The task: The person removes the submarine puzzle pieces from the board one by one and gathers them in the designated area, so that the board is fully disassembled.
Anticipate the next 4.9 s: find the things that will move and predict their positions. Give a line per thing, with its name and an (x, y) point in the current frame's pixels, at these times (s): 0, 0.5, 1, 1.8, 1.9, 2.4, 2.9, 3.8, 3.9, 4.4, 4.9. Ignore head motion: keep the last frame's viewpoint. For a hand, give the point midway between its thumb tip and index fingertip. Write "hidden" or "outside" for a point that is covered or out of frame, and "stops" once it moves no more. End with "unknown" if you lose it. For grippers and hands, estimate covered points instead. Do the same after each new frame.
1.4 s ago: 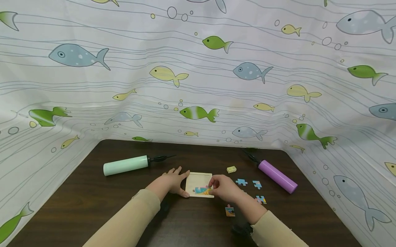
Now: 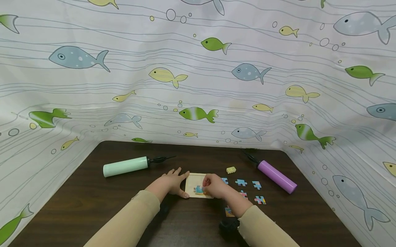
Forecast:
teal edge puzzle piece: (200, 190) (217, 187) (248, 210) (248, 214) stops
yellow-orange corner puzzle piece: (207, 192) (207, 192) (207, 192) (207, 192) (207, 192) (207, 192) (207, 192) (209, 190) (213, 190) (261, 208) hidden
right hand: (200, 190) (218, 187) (247, 207) (246, 207) (243, 204) (217, 191) (203, 192) (208, 185) (212, 185) (258, 203) unknown

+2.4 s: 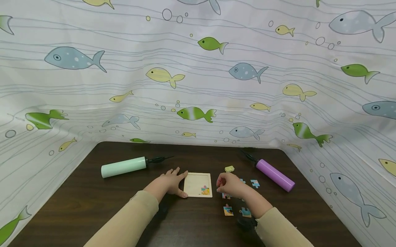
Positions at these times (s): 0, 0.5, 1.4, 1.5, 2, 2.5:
yellow-orange corner puzzle piece: (205, 191) (205, 191) (207, 189) (211, 189) (259, 207) hidden
right hand: (215, 191) (202, 191) (206, 185) (210, 185) (256, 202) unknown

